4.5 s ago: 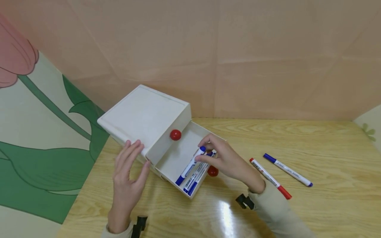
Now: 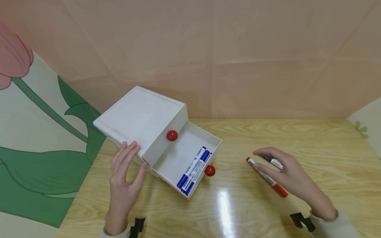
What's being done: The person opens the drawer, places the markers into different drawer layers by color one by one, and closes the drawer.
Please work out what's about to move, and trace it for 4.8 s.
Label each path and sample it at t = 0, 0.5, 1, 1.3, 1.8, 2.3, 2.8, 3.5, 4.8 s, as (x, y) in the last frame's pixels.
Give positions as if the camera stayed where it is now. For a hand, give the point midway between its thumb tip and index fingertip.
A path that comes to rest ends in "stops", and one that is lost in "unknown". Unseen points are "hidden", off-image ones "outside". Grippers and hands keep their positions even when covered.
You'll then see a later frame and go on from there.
blue-capped white marker: (276, 163) (276, 163) (276, 163) (276, 163) (276, 163) (276, 163) (276, 163) (285, 168) (281, 162)
right hand: (261, 161) (271, 165) (282, 167) (288, 168) (294, 170) (297, 172) (299, 176) (303, 179) (302, 166)

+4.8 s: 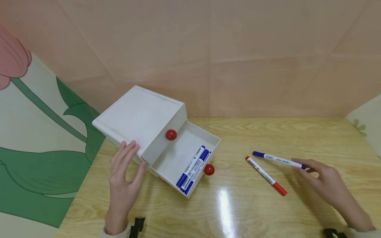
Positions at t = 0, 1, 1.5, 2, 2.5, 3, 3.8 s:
blue-capped white marker: (279, 160) (272, 160) (264, 163) (257, 160) (250, 155) (237, 149) (207, 153)
right hand: (301, 165) (297, 161) (289, 161) (283, 157) (277, 150) (263, 144) (231, 144)

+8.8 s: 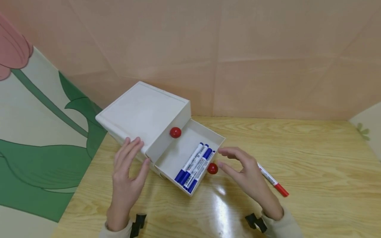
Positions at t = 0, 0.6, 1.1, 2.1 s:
right hand: (225, 158) (221, 168) (219, 168) (213, 165)

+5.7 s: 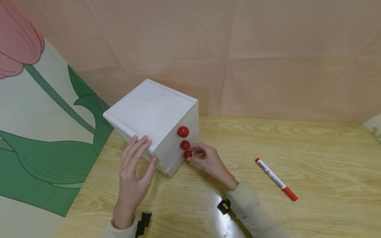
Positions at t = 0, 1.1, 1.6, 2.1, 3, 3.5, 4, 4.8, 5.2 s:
white bottom drawer with red knob: (180, 158) (180, 158) (181, 158) (185, 160) (189, 162) (193, 164) (194, 164) stops
right hand: (195, 154) (194, 156) (195, 157) (203, 162) (212, 169) (218, 172) (220, 174) (223, 175) (227, 173)

